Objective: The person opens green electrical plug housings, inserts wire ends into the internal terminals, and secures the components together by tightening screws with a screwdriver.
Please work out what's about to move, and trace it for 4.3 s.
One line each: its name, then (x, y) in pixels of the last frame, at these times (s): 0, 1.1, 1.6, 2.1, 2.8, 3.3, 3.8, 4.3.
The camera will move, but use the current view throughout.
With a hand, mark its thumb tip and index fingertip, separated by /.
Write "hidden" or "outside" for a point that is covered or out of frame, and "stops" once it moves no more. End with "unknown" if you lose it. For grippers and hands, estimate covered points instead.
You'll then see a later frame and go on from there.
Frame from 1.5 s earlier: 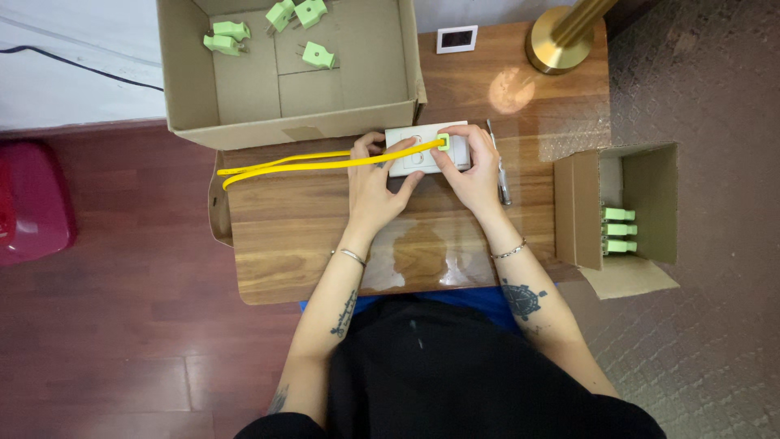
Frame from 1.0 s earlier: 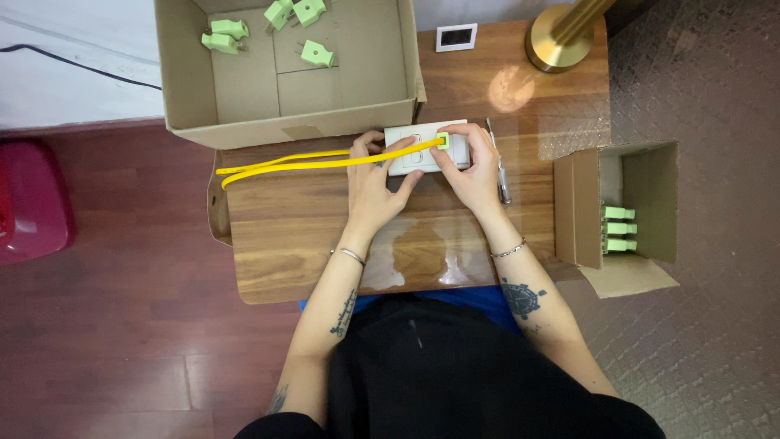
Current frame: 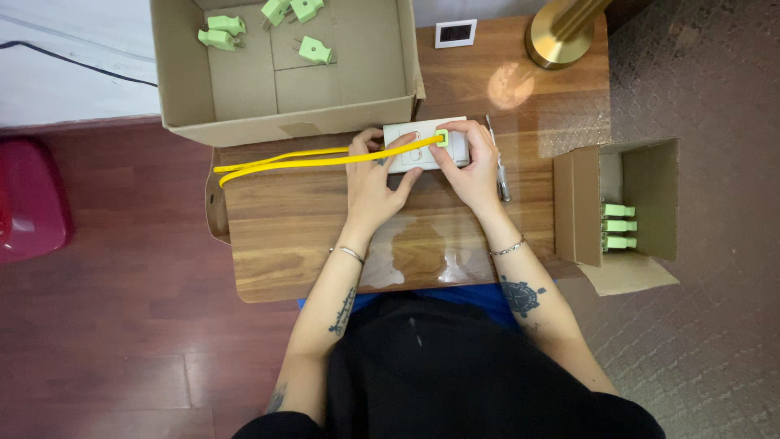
left hand: (422, 169)/(413, 133) (416, 163)/(403, 127) (416, 150)/(392, 125) (418, 152)/(392, 126) (423, 154)/(390, 127) (436, 171)/(404, 127) stops

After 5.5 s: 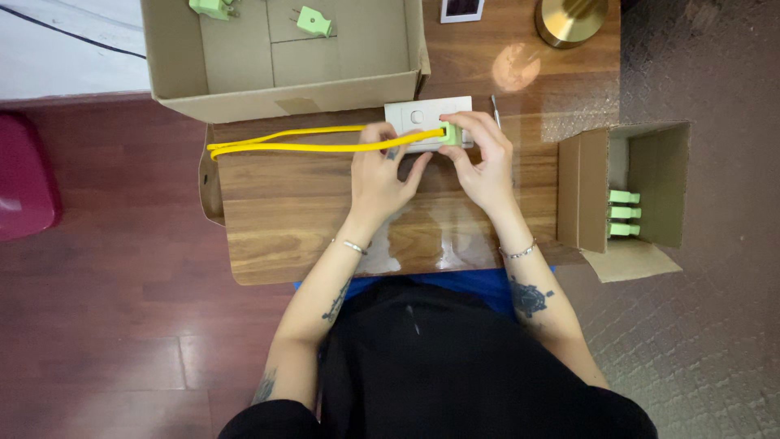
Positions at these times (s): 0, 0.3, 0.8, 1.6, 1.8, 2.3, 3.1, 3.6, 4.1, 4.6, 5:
green plug body with prongs: (450, 133) (447, 165) (436, 194) (440, 189) (439, 189) (437, 189) (435, 189) stops
green plug cover: hidden (449, 163) (436, 193) (440, 187) (439, 188) (437, 188) (435, 188) stops
yellow cable: (327, 148) (324, 163) (315, 177) stops
clear-handled screwdriver: (498, 122) (498, 122) (498, 122) (502, 137) (502, 141) (505, 160) (455, 152) (444, 148) (442, 152) (428, 161) (441, 172)
left hand: (430, 156)/(417, 137) (433, 195)/(437, 187) (430, 201)/(433, 184) stops
right hand: (437, 144)/(444, 119) (438, 177)/(446, 150) (438, 205)/(437, 183) (499, 162)/(516, 160) (503, 162)/(518, 162) (496, 170)/(506, 163) (442, 170)/(463, 163) (438, 174)/(448, 166) (437, 177)/(444, 171) (440, 184)/(427, 180) (432, 198)/(444, 177)

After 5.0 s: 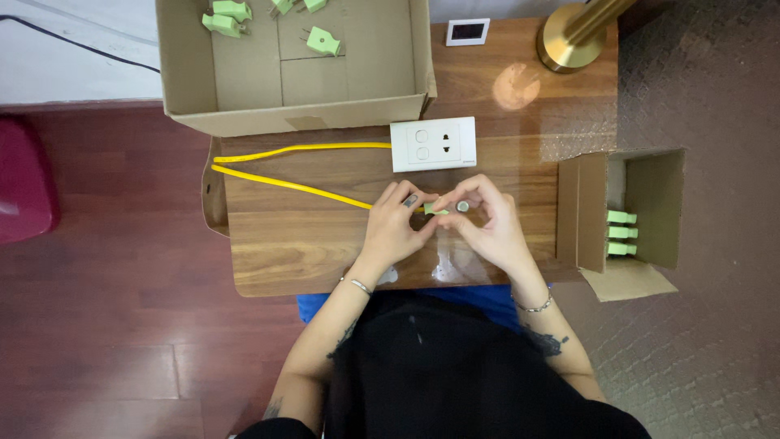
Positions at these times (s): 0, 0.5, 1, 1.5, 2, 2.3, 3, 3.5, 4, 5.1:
clear-handled screwdriver: (458, 207) (454, 201) (455, 204) (459, 213) (456, 201) (462, 211) (461, 208) (460, 198) (460, 193) (514, 151)
right hand: (438, 216)/(450, 197) (449, 212)/(438, 188) (451, 209)/(437, 199) (436, 225)/(450, 204) (454, 214)/(441, 186) (442, 224)/(453, 204) (443, 218)/(451, 197) (458, 209)/(447, 181) (447, 199)/(454, 187) (512, 172)/(510, 167)

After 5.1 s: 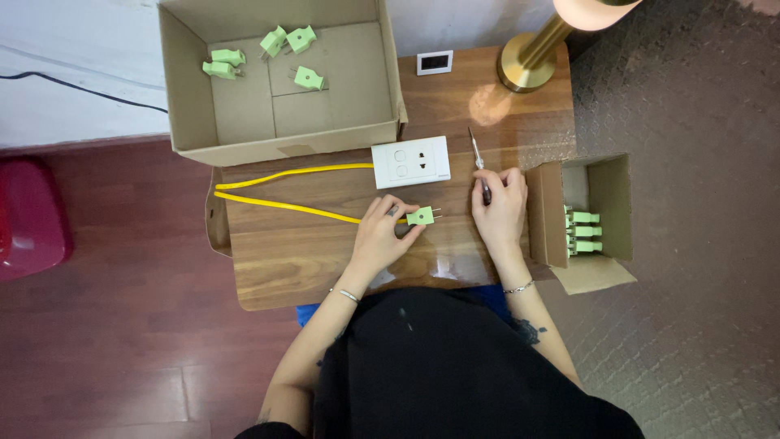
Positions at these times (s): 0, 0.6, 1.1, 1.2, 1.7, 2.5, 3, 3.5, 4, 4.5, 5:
green plug cover: (420, 216) (420, 216) (419, 224) (418, 227) (418, 225) (417, 224) (431, 203) (424, 208) (424, 207) (429, 204) (437, 196)
left hand: (419, 228)/(415, 211) (419, 228)/(416, 209) (418, 235)/(416, 217) (417, 237)/(414, 219) (412, 237)/(413, 214) (399, 229)/(402, 227) stops
right hand: (480, 183)/(477, 179) (442, 206)/(435, 198) (440, 208)/(434, 201) (432, 217)/(430, 208) (424, 234)/(424, 216) (423, 233)/(421, 214) (436, 213)/(434, 196) (438, 211)/(429, 208) (437, 210)/(428, 207) (437, 208)/(431, 204) (443, 206)/(440, 202)

